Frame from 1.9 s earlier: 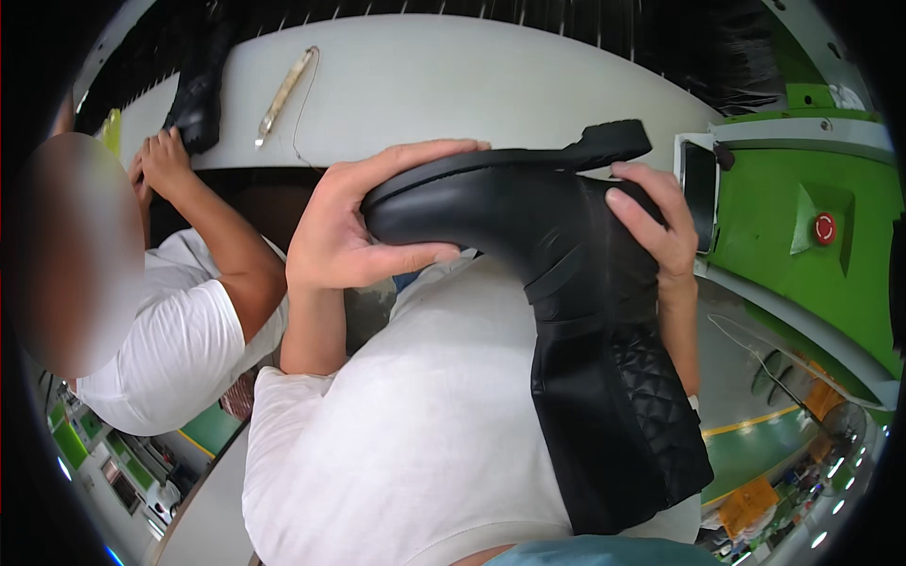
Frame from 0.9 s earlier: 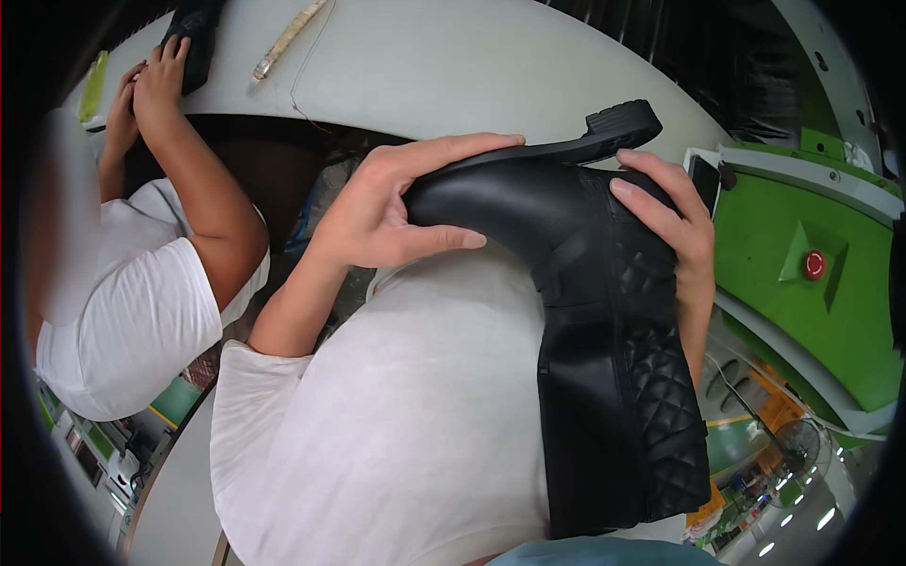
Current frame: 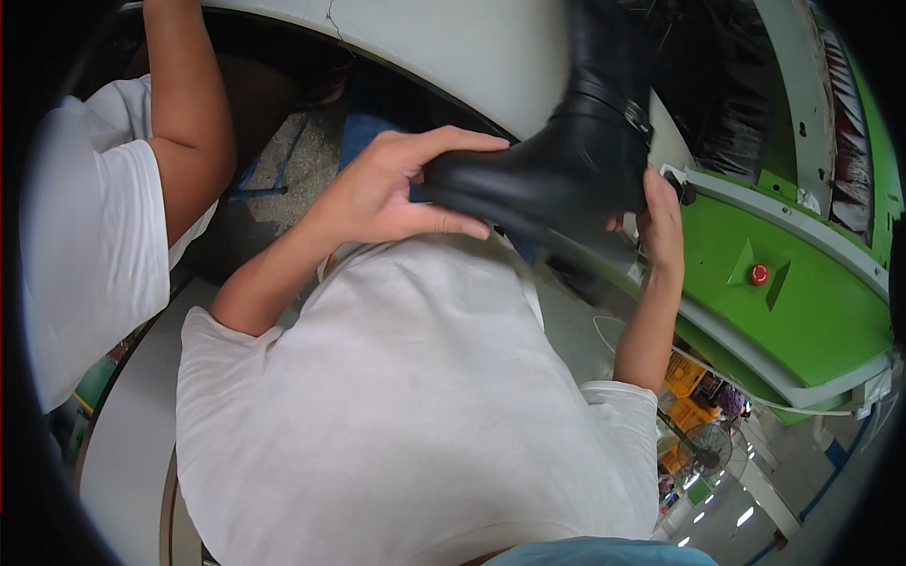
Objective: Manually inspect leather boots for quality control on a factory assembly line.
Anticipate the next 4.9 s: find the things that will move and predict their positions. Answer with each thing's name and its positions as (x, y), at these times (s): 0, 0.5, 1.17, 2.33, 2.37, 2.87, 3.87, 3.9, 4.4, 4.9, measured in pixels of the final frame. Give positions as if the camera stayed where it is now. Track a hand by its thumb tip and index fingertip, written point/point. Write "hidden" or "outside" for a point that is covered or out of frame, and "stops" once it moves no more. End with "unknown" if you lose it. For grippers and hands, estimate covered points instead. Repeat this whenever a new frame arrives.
black quilted leather boot: (595, 127) (590, 98) (595, 94) (598, 86) (608, 87) (684, 105) (702, 106) (703, 106) (688, 113) (580, 45)
left hand: (471, 230)/(506, 145) (511, 175)/(525, 118) (512, 180)/(533, 122) (524, 166)/(531, 123) (530, 169)/(541, 124) (658, 142)/(723, 75) (674, 154)/(712, 81) (674, 155)/(713, 81) (663, 156)/(701, 86) (524, 120)/(604, 91)
right hand: (644, 174)/(617, 173) (569, 189)/(599, 156) (543, 180)/(575, 148) (622, 104)/(601, 91) (630, 105)/(612, 89) (761, 173)/(786, 136) (751, 160)/(733, 125) (750, 159)/(733, 124) (735, 164)/(737, 135) (539, 161)/(604, 144)

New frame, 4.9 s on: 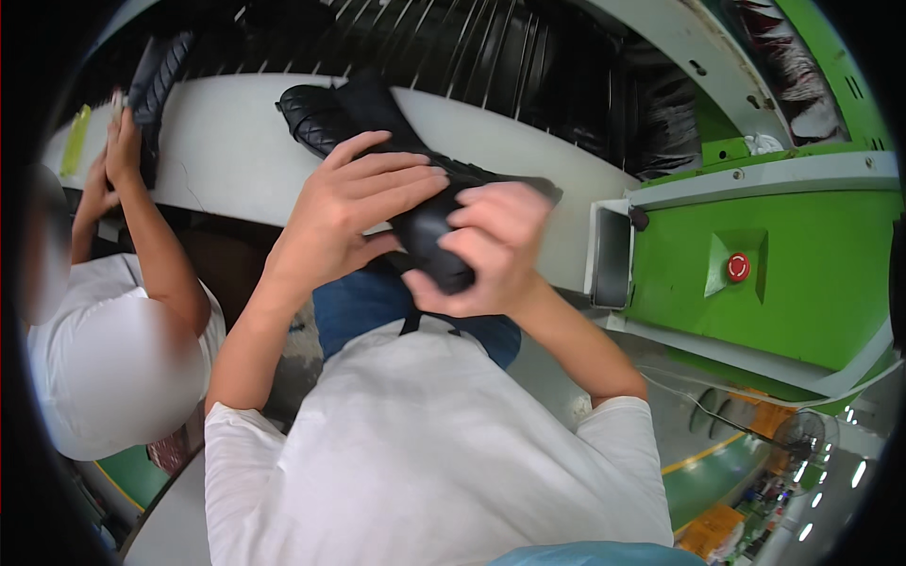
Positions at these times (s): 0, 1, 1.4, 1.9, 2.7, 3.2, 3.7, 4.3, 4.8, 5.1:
black quilted leather boot: (396, 156) (455, 218) (434, 236) (458, 216) (414, 162) (418, 172) (422, 158) (499, 167) (428, 186) (420, 185)
left hand: (396, 239)/(436, 183) (469, 251)/(457, 182) (461, 264)/(454, 182) (465, 260)/(481, 175) (492, 259)/(512, 199) (524, 252)/(512, 202) (517, 250)/(508, 203) (468, 218)/(455, 140) (368, 282)/(339, 225) (375, 281)/(347, 225)
right hand: (410, 273)/(442, 237) (482, 263)/(468, 246) (474, 255)/(465, 243) (517, 252)/(523, 220) (535, 257)/(551, 224) (541, 243)/(555, 226) (532, 251)/(537, 213) (569, 221)/(596, 143) (450, 288)/(462, 238) (424, 268)/(427, 240)

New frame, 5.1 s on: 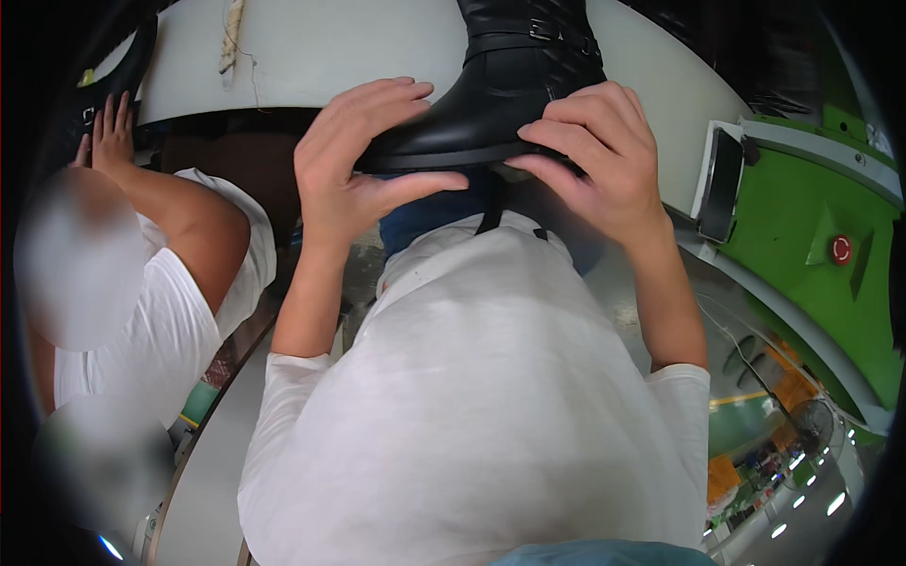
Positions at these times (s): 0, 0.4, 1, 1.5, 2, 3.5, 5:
black quilted leather boot: (527, 59) (517, 42) (531, 72) (708, 35) (783, 68) hidden hidden
left hand: (458, 175)/(423, 104) (488, 157)/(438, 123) (474, 184)/(427, 159) unknown
right hand: (522, 163)/(534, 129) (523, 157)/(520, 91) (558, 73)/(546, 55) (553, 105)/(649, 66) unknown

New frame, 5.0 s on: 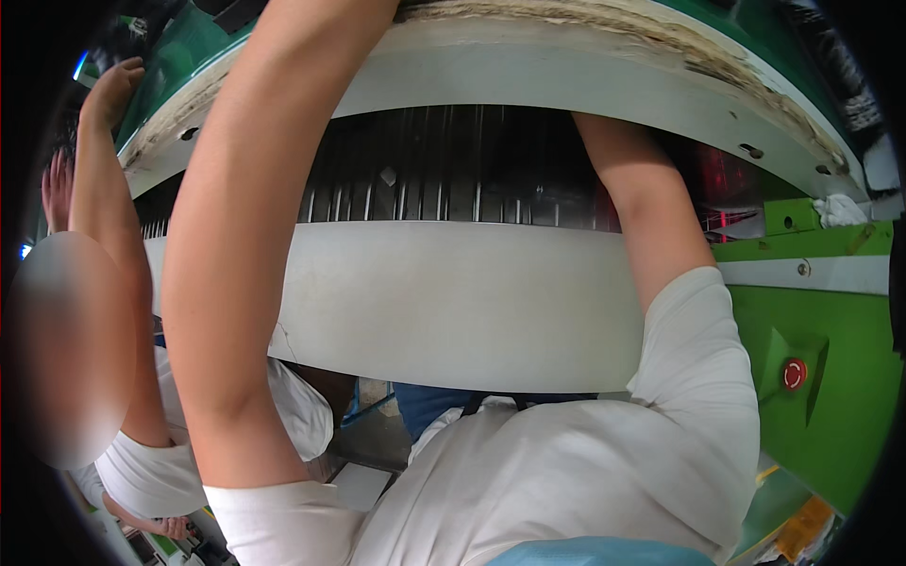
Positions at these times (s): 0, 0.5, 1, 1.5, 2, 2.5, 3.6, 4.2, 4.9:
smooth black buckled boot: hidden (562, 214) (603, 398) (611, 404) (630, 408) (652, 408) (532, 486) (585, 403) (559, 298)
black rubber boot sole: hidden hidden (194, 255) (525, 321) (518, 326) (519, 311) (487, 291) (464, 330) (464, 330)
right hand: (506, 71)/(516, 44) (505, 122)/(500, 100) (613, 302)/(571, 298) (663, 324)/(597, 298) (672, 316)/(599, 297) (677, 304)/(590, 311) (575, 437)/(504, 384) (639, 305)/(544, 294) (611, 204)/(569, 165)

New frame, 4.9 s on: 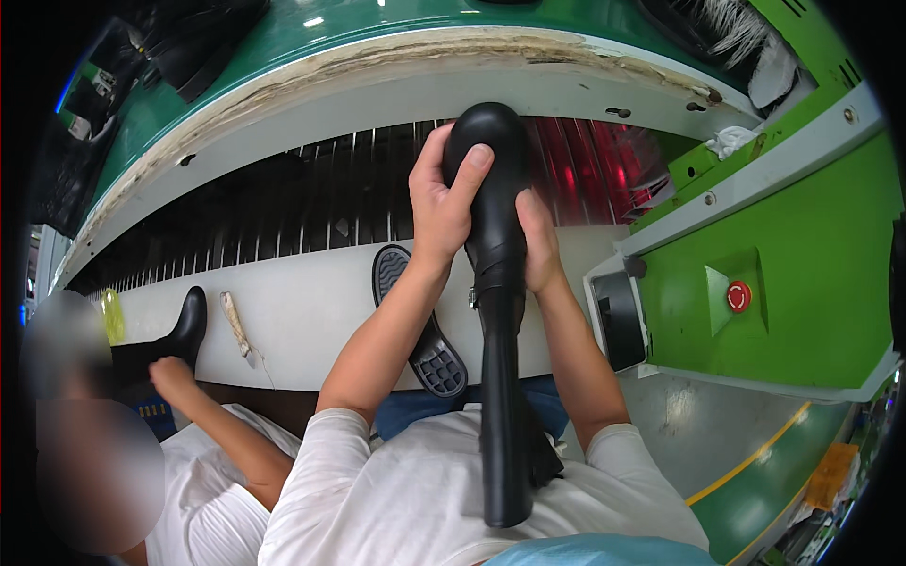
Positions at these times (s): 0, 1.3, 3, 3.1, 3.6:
smooth black buckled boot: (498, 276) (545, 370) (494, 449) stops
black rubber boot sole: (420, 323) (420, 323) (408, 317) (409, 318) (411, 306)
left hand: (487, 147)/(481, 127) (426, 239)/(406, 211) (297, 344)/(453, 268) (297, 347)/(452, 270) (464, 366)/(449, 273)
right hand: (526, 189)/(493, 170) (574, 260)/(490, 273) (518, 383)/(464, 350) stops

